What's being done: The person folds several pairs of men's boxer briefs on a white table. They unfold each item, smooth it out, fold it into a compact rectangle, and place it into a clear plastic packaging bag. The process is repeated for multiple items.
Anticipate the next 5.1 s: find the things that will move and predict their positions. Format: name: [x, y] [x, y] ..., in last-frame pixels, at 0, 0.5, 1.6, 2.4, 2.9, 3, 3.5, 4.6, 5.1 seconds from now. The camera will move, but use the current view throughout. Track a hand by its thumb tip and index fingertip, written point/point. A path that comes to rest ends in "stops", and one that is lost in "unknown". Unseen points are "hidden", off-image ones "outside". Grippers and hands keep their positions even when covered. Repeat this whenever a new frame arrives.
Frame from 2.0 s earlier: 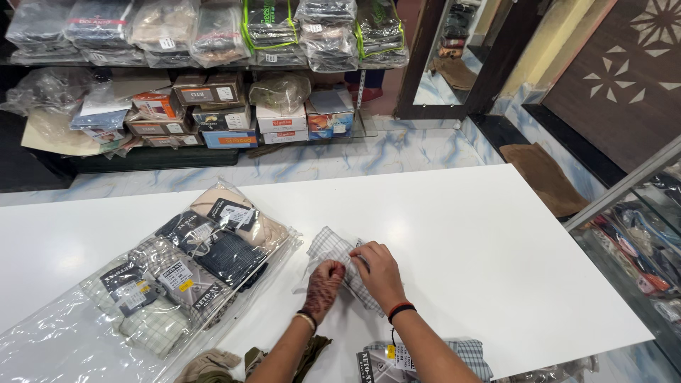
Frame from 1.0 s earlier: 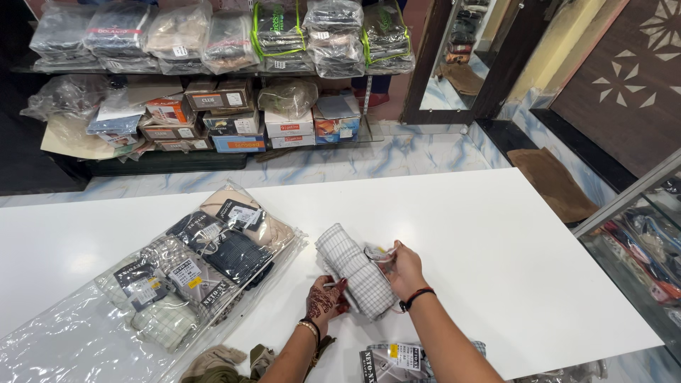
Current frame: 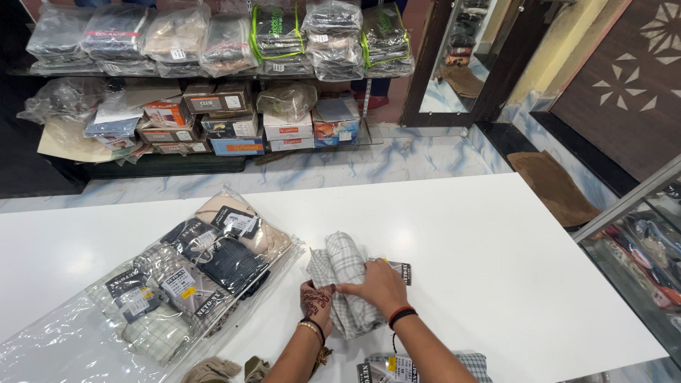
grey and white plaid boxer shorts: [345, 283] [339, 280] [337, 272] [356, 272] [363, 272] [362, 270] [359, 270] [365, 268] [361, 274]
left hand: [334, 283]/[317, 279] [305, 271]/[287, 264] [360, 291]/[353, 261] [350, 290]/[322, 259] [354, 270]/[354, 257] [354, 272]/[360, 261] [351, 283]/[331, 263] [356, 275]/[337, 268] [364, 276]/[364, 272]
right hand: [339, 288]/[367, 275] [368, 257]/[384, 246] [363, 283]/[379, 246] [409, 268]/[416, 245] [351, 286]/[370, 262] [368, 284]/[376, 267] [398, 260]/[403, 263] [353, 296]/[369, 277] [383, 281]/[396, 286]

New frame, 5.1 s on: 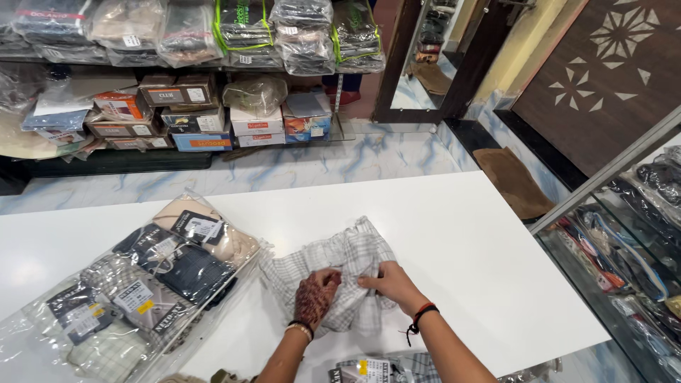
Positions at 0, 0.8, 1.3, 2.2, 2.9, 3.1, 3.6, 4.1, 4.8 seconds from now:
grey and white plaid boxer shorts: [336, 274] [332, 276] [329, 281] [338, 275] [338, 272] [344, 271] [334, 272] [329, 276] [376, 264]
left hand: [339, 277]/[339, 272] [333, 295]/[327, 286] [313, 302]/[296, 290] [347, 283]/[319, 262] [328, 292]/[318, 269] [322, 293]/[316, 268] [333, 296]/[316, 264] [319, 304]/[308, 270] [304, 287]/[295, 259]
right hand: [358, 282]/[371, 286] [350, 271]/[359, 280] [361, 268]/[363, 264] [369, 278]/[379, 249] [380, 269]/[393, 246] [409, 261]/[421, 241] [337, 286]/[356, 264] [358, 274]/[365, 267] [502, 236]/[512, 236]

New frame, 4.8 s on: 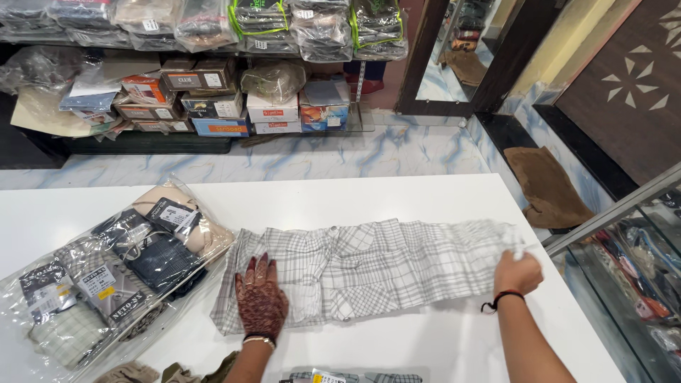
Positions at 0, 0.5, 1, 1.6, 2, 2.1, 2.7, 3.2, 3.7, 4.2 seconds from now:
grey and white plaid boxer shorts: [362, 271] [355, 271] [359, 273] [338, 277] [318, 276] [302, 277] [297, 276] [297, 277] [304, 277] [295, 279]
left hand: [281, 290]/[274, 260] [364, 296]/[356, 264] [345, 300]/[344, 270] [340, 300]/[342, 271] [332, 290]/[333, 272] [326, 286]/[326, 270] [320, 285]/[304, 264] [350, 274]/[324, 243] [300, 274]/[284, 261] [339, 288]/[336, 261]
right hand: [506, 251]/[517, 252] [426, 255]/[436, 242] [466, 266]/[507, 267] [443, 250]/[448, 247] [387, 254]/[386, 250] [366, 262]/[364, 256] [355, 272]/[365, 251] [360, 269]/[358, 248] [357, 273]/[354, 252] [360, 261]/[380, 251]

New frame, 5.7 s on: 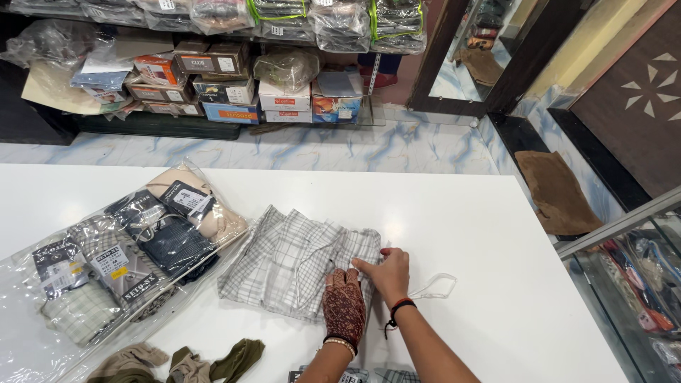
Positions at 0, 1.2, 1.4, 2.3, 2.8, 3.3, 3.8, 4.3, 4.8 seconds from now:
grey and white plaid boxer shorts: [303, 266] [292, 267] [292, 261] [286, 256] [285, 256] [279, 254] [284, 259] [287, 248] [284, 255]
left hand: [358, 287]/[349, 269] [344, 290]/[334, 276] [334, 286]/[325, 270] [327, 296]/[308, 264] [294, 277]/[290, 265] [312, 285]/[283, 250] [297, 267]/[278, 247] [294, 272]/[278, 231] [299, 264]/[267, 223]
right hand: [354, 262]/[384, 253] [327, 261]/[349, 253] [336, 250]/[350, 253] [313, 252]/[339, 246] [300, 259]/[302, 243] [296, 268]/[290, 236] [304, 264]/[293, 237] [296, 254]/[291, 224] [299, 258]/[294, 231]

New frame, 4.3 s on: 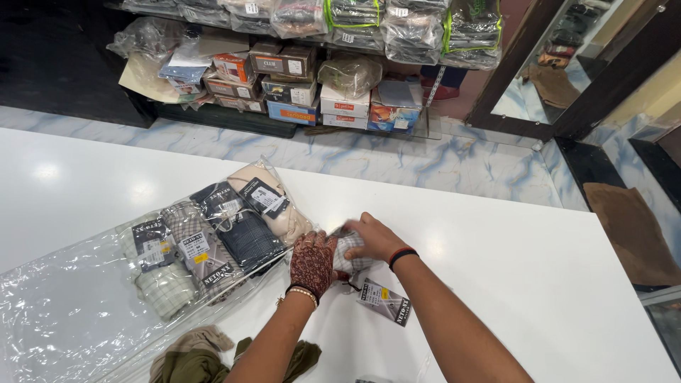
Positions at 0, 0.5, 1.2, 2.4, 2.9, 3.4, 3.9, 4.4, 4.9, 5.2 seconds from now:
white tie ribbon: [471, 322] [471, 322] [471, 322] [443, 314] [444, 310] [444, 312] [461, 324] [458, 320] [457, 318] [464, 321]
left hand: [343, 278]/[332, 235] [349, 271]/[321, 226] [352, 279]/[327, 226] [359, 262]/[317, 239] [359, 263]/[319, 244] [361, 269]/[321, 245] [349, 271]/[348, 266] stops
right hand: [347, 261]/[345, 230] [351, 266]/[348, 238] [358, 274]/[378, 246] [376, 251]/[379, 260] [367, 253]/[370, 257] [362, 253]/[366, 271] [373, 267]/[371, 270] [365, 270]/[360, 261] [370, 275]/[365, 270] [375, 266]/[374, 263]

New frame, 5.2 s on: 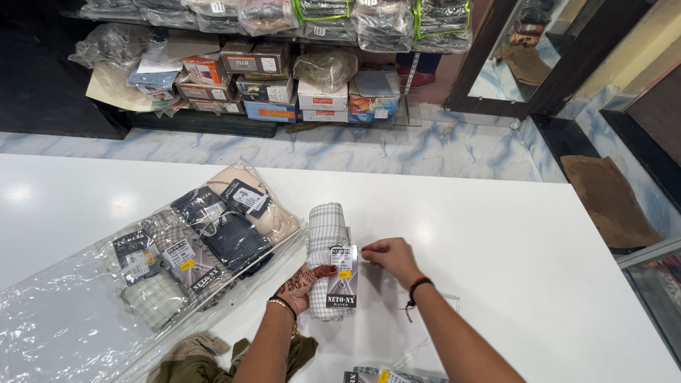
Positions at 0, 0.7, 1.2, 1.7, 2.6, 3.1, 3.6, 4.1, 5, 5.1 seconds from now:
grey and white plaid boxer shorts: [329, 260] [332, 261] [333, 260] [342, 261] [356, 277] [358, 288] [366, 286] [371, 288] [366, 286] [365, 286]
white tie ribbon: [447, 300] [432, 290] [417, 325] [405, 311] [375, 303] [353, 261] [366, 265] [359, 268] [353, 265] [352, 265]
left hand: [335, 269]/[336, 259] [338, 274]/[338, 264] [340, 272]/[339, 267] [358, 271]/[333, 270] [349, 273]/[344, 258] [347, 257]/[352, 251] [359, 268]/[362, 261] [365, 269]/[364, 259] [360, 266]/[360, 266] [358, 266]/[358, 267]
right hand: [364, 257]/[362, 254] [354, 263]/[352, 255] [366, 270]/[365, 265] [378, 273]/[376, 265] [356, 260]/[349, 252] [362, 273]/[360, 269] [369, 257]/[368, 254] [359, 260]/[360, 253] [367, 273]/[362, 263] [364, 274]/[360, 265]

